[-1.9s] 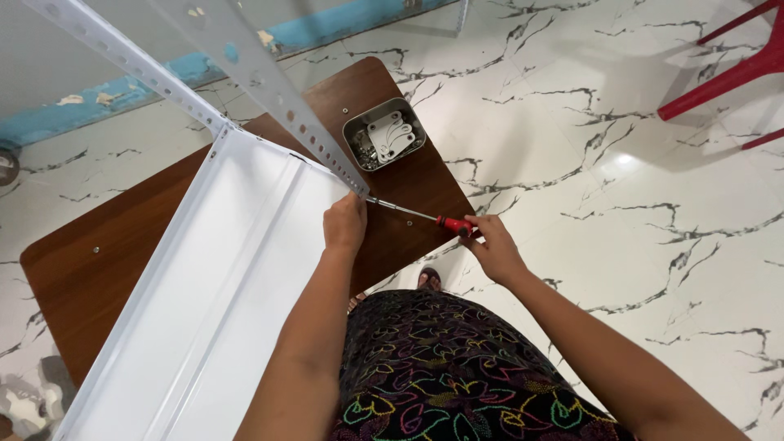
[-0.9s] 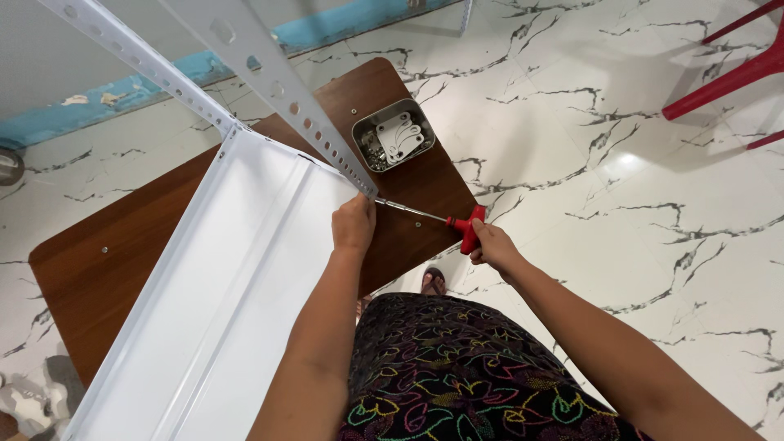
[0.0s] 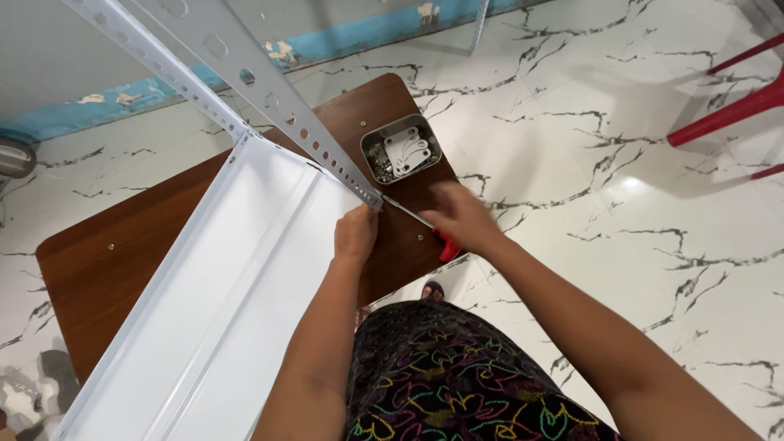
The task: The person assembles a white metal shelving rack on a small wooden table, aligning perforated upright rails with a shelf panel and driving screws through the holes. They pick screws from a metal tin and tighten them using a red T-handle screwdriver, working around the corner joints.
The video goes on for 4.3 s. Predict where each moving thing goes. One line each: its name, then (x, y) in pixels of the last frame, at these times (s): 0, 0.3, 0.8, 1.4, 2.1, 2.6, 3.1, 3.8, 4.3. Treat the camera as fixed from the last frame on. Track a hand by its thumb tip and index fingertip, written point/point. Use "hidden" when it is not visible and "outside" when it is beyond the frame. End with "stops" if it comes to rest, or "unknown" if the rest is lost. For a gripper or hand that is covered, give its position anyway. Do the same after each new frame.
white perforated upright rail: (276, 100) (268, 95) (284, 94) (317, 90) (304, 90) (282, 85) (286, 94) (308, 101) (312, 95)
small metal screw: hidden hidden hidden hidden hidden hidden hidden (388, 168) (386, 229)
left hand: (375, 209)/(373, 207) (376, 213)/(372, 217) (366, 223)/(364, 220) (368, 216)/(368, 209) (372, 210)/(370, 209) (374, 209)/(370, 213) (374, 212)/(372, 209) (374, 211)/(370, 209) (384, 237)/(382, 224)
right hand: (426, 216)/(437, 193) (349, 202)/(351, 167) (348, 198)/(355, 163) (353, 196)/(362, 172) (372, 199)/(361, 161) (389, 166)/(382, 163) (379, 172)/(378, 174) (391, 171)/(389, 164) (390, 225)/(395, 221)

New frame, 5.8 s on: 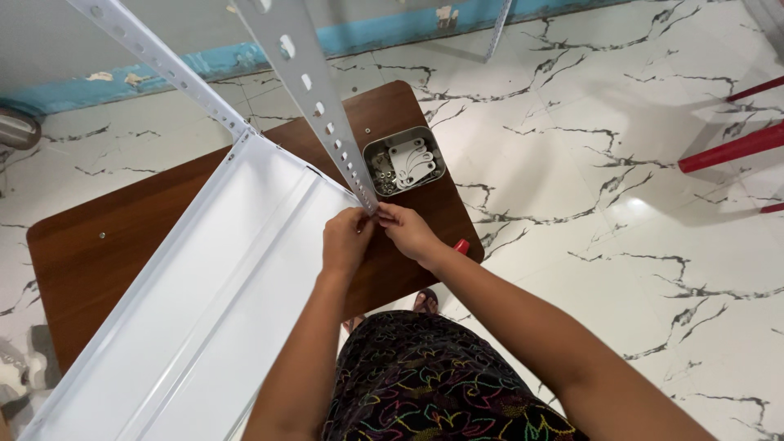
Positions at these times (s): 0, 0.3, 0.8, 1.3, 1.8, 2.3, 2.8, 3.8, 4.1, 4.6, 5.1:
red T-handle screwdriver: (459, 246) (459, 246) (459, 246) (459, 246) (459, 246) (459, 246) (459, 246) (459, 246) (459, 246) (459, 246) (432, 247)
white perforated upright rail: (316, 98) (290, 97) (286, 101) (313, 98) (328, 98) (345, 97) (362, 98) (361, 97) (360, 95) (357, 88) (351, 82)
small metal nut: hidden hidden hidden (379, 171) (379, 213) (375, 207) (377, 204) (378, 211) (378, 206) hidden hidden
left hand: (373, 221)/(371, 213) (371, 217)/(368, 209) (371, 217)/(369, 208) (370, 215)/(369, 207) (370, 214)/(369, 204) (371, 209)/(369, 200) (372, 206)/(370, 197) (369, 207)/(367, 198) (370, 207)/(367, 199) (371, 205)/(368, 197) (371, 203)/(370, 192)
right hand: (389, 232)/(369, 205) (391, 180)/(387, 175) (388, 168)/(386, 169) (385, 171)/(389, 169) (384, 212)/(380, 207) (378, 206)/(379, 203) (377, 203)/(380, 203) (385, 227)/(375, 220) (381, 222)/(377, 207) (372, 237)/(369, 226) (453, 271)/(444, 260)

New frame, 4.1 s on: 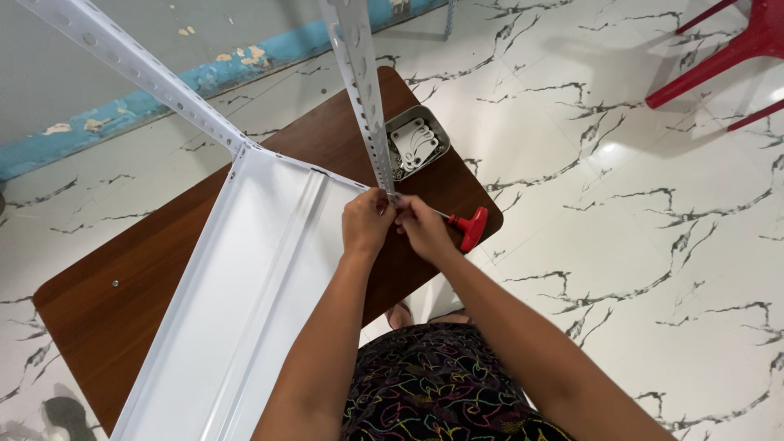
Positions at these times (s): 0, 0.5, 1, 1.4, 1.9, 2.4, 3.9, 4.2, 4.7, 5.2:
red T-handle screwdriver: (451, 219) (451, 219) (468, 226) (484, 228) (481, 223) (477, 221) (469, 225) (469, 225) (475, 235) (446, 207)
white perforated upright rail: (365, 93) (359, 87) (349, 82) (342, 76) (356, 84) (341, 87) (372, 95) (378, 92) (346, 79) (383, 78)
left hand: (392, 203)/(387, 196) (392, 201)/(387, 194) (391, 200)/(388, 190) (391, 202)/(385, 191) (390, 206)/(386, 195) (400, 187)/(388, 193) (397, 184)/(386, 194) (398, 185)/(385, 196) (396, 191)/(386, 186) (398, 197)/(392, 186)
right hand: (402, 217)/(395, 204) (398, 233)/(391, 224) (486, 248)/(474, 239) (508, 248)/(508, 230) (503, 237)/(502, 221) (501, 236)/(518, 197) (489, 236)/(494, 223) (492, 234)/(495, 222) (510, 220)/(498, 237) (474, 200)/(472, 211)

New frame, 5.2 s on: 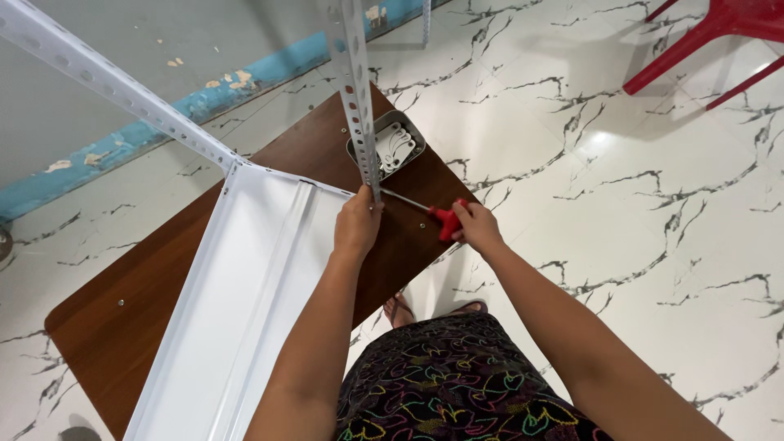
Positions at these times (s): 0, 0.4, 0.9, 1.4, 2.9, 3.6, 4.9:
red T-handle screwdriver: (430, 211) (436, 194) stops
white perforated upright rail: (356, 93) (332, 101) (343, 102) (370, 91) (331, 48) (353, 91) (354, 103)
left hand: (380, 204)/(374, 195) (370, 224)/(365, 209) (368, 234)/(364, 229) (365, 229)/(360, 215) (367, 143)/(362, 149) (361, 228)/(357, 227) (369, 232)/(367, 225)
right hand: (457, 202)/(457, 213) (356, 197)/(361, 147) (349, 181)/(360, 159) (371, 193)/(372, 164) (387, 188)/(365, 174) (380, 196)/(367, 171) (381, 193)/(370, 170)

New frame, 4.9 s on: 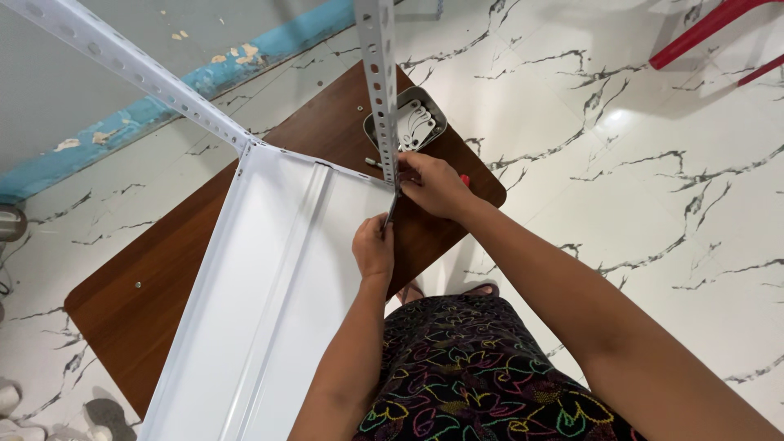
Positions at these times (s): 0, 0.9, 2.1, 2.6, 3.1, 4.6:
white perforated upright rail: (383, 91) (364, 66) stops
small metal nut: hidden hidden hidden (402, 179) (389, 197) (391, 208)
left hand: (390, 224)/(387, 217) (388, 212)/(385, 203) (386, 198)/(382, 191) (383, 199)/(379, 191) (383, 201)/(371, 192) (384, 203)/(375, 204)
right hand: (405, 184)/(393, 160) (420, 140)/(413, 138) (420, 143)/(418, 146) (407, 183)/(405, 176) (393, 199)/(390, 195) (399, 216)/(393, 214)

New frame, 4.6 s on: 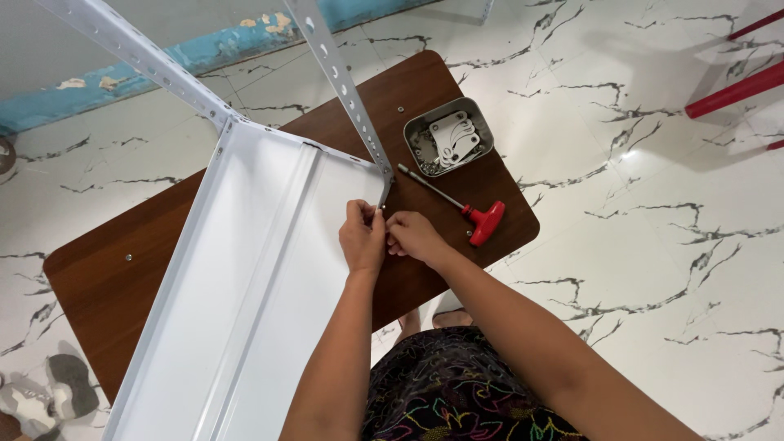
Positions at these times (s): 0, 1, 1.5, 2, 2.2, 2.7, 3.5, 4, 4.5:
red T-handle screwdriver: (464, 209) (462, 223) (446, 241) (441, 234) (440, 236) (437, 228) (439, 228) (436, 233) (436, 233)
left hand: (378, 210)/(368, 210) (359, 206)/(350, 192) (355, 210)/(350, 195) (357, 212)/(352, 198) (358, 211)/(353, 198) (357, 211)/(354, 201) (361, 213)/(353, 203) (359, 212)/(358, 211) (360, 212)/(358, 210)
right hand: (392, 225)/(385, 221) (481, 247)/(473, 237) (475, 256)/(469, 241) (466, 249)/(461, 234) (465, 250)/(460, 236) (469, 228)/(468, 218) (470, 241)/(470, 233) (468, 245)/(468, 229) (471, 235)/(472, 228)

